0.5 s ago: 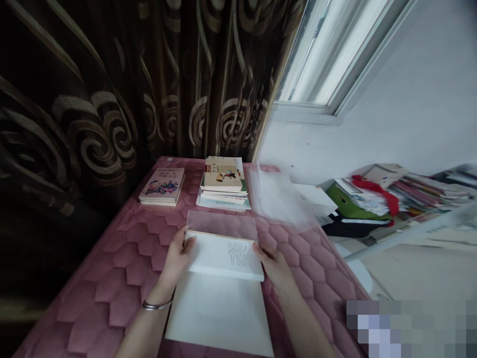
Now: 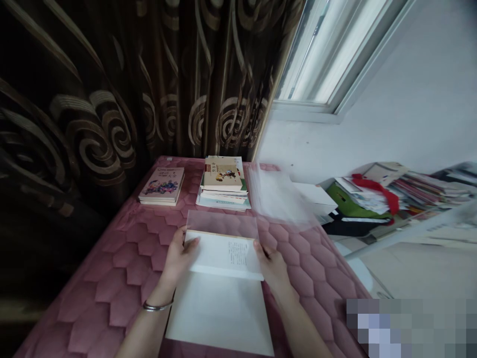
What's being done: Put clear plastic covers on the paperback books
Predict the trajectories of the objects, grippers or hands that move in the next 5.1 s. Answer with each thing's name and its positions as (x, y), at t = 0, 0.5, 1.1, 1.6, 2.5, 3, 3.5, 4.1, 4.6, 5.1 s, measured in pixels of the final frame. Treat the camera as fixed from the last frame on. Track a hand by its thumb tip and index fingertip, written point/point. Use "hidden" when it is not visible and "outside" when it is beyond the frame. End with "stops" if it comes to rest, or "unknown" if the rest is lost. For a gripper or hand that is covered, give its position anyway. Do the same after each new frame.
left hand: (198, 238)/(191, 228) (196, 237)/(191, 229) (196, 236)/(191, 230) (196, 237)/(191, 230) (195, 234)/(187, 229) (190, 237)/(188, 244) (190, 237)/(189, 246) (188, 241)/(183, 250) stops

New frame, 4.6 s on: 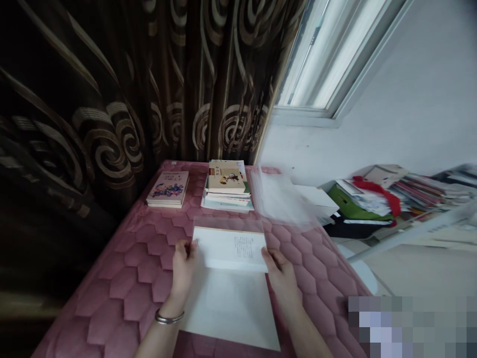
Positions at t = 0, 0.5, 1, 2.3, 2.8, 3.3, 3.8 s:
right hand: (262, 248)/(258, 255) (261, 247)/(259, 258) (257, 255)/(259, 269) (255, 252)/(254, 262) (256, 250)/(256, 264) (260, 251)/(262, 265) (261, 251)/(260, 262)

